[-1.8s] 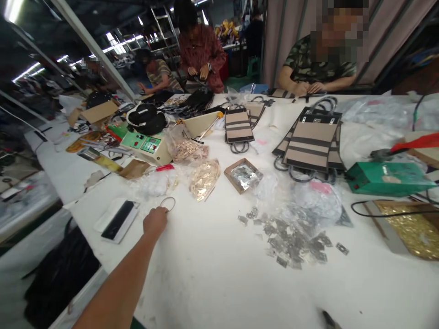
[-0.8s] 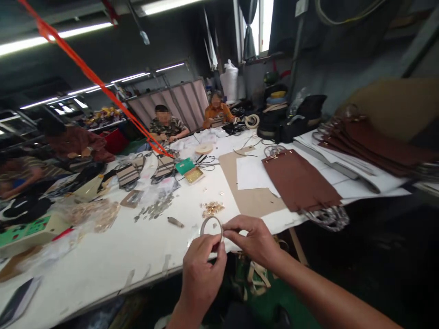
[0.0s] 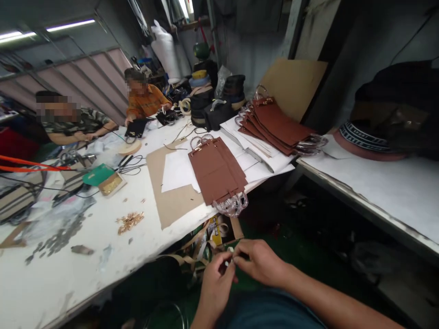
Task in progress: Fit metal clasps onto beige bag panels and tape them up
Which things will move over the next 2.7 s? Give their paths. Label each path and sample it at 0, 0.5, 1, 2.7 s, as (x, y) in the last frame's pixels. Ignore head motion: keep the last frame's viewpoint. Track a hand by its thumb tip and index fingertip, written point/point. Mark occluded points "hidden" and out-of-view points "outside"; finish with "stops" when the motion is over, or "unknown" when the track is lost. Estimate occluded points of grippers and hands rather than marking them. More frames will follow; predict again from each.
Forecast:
thin white tape roll: (229, 257) (232, 186) (244, 170) hidden
left hand: (234, 262)/(235, 257) (233, 200)/(236, 205) unknown
right hand: (236, 261)/(234, 265) (235, 200)/(235, 202) (241, 186)/(239, 187) (280, 222)/(278, 223)

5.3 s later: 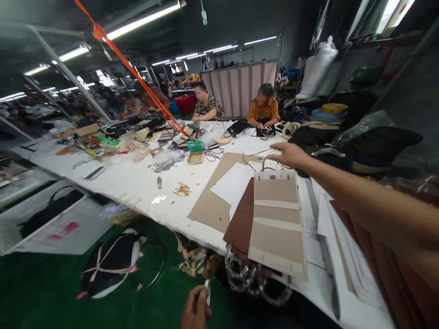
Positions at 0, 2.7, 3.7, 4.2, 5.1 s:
thin white tape roll: (207, 292) (157, 237) (194, 224) (249, 207) (260, 194)
left hand: (205, 289)/(207, 291) (153, 231)/(159, 231) (201, 217)/(203, 219) (252, 207)/(249, 214) (265, 194)/(265, 196)
right hand: (268, 157)/(270, 148) (153, 241)/(153, 244) (200, 218)/(200, 213) (258, 200)/(255, 202) (266, 193)/(267, 196)

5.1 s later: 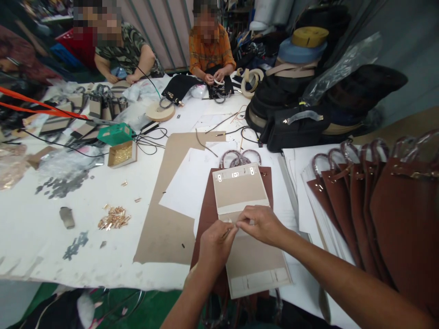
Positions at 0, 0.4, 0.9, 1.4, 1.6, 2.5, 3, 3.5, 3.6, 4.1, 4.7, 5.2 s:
thin white tape roll: (230, 229) (239, 232) (235, 236) (233, 240) (229, 237) (232, 236) (224, 233) (225, 240) (224, 241) (217, 243) (210, 248) (209, 255)
left hand: (237, 229)/(237, 230) (245, 229)/(246, 232) (239, 239)/(242, 235) (239, 239)/(242, 235) (235, 237)/(239, 233) (235, 238)/(234, 248) (230, 235)/(231, 246) (230, 241)/(229, 252) (229, 242)/(228, 253) (227, 244)/(223, 256) (216, 245)/(214, 256) (210, 250)/(209, 267)
right hand: (238, 225)/(240, 229) (257, 174)/(256, 177) (251, 172)/(254, 166) (253, 171)/(254, 167) (240, 227)/(236, 222) (240, 232)/(242, 233) (237, 184)/(237, 186) (234, 174)/(235, 174) (235, 173)/(236, 170) (230, 172)/(237, 165) (220, 254)/(216, 244) (223, 250)/(223, 251)

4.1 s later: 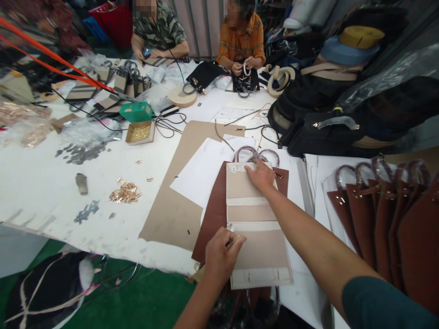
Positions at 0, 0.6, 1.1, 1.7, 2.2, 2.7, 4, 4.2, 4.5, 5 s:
thin white tape roll: (230, 233) (225, 236) (222, 243) (223, 233) (219, 225) (193, 250) (119, 284) (111, 291) outside outside
left hand: (240, 236)/(235, 247) (231, 234)/(227, 245) (224, 239)/(220, 255) (233, 236)/(235, 234) (226, 228)/(230, 227) (199, 245)/(201, 245) (120, 274)/(124, 273) (111, 280)/(115, 279) (82, 320)/(93, 305) outside
right hand: (249, 166)/(256, 161) (236, 244)/(231, 234) (239, 240)/(238, 242) (240, 231)/(240, 226) (233, 223)/(234, 226) (232, 171)/(233, 173) (201, 268)/(207, 263) (195, 284)/(202, 277) (202, 306)/(208, 298) outside

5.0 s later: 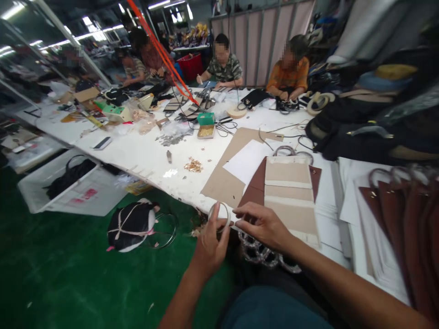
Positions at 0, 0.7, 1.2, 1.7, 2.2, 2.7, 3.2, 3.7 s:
thin white tape roll: (219, 218) (277, 208) (280, 206) (256, 200) (252, 204) (289, 188) (290, 196) (278, 203)
beige and brown bag panel with handles: (290, 198) (290, 198) (294, 190) (303, 194) (297, 197) stops
left hand: (227, 228)/(217, 203) (286, 217)/(284, 206) (289, 208)/(273, 198) (263, 202)/(251, 191) (258, 207)/(247, 195) (298, 195)/(286, 179) (297, 204)/(290, 189) (280, 201)/(283, 202)
right hand: (237, 223)/(233, 215) (314, 196)/(313, 189) (318, 165)/(312, 159) (300, 166)/(299, 157) (262, 226)/(257, 210) (312, 188)/(305, 185) (304, 194)/(302, 198) (288, 201)/(289, 204)

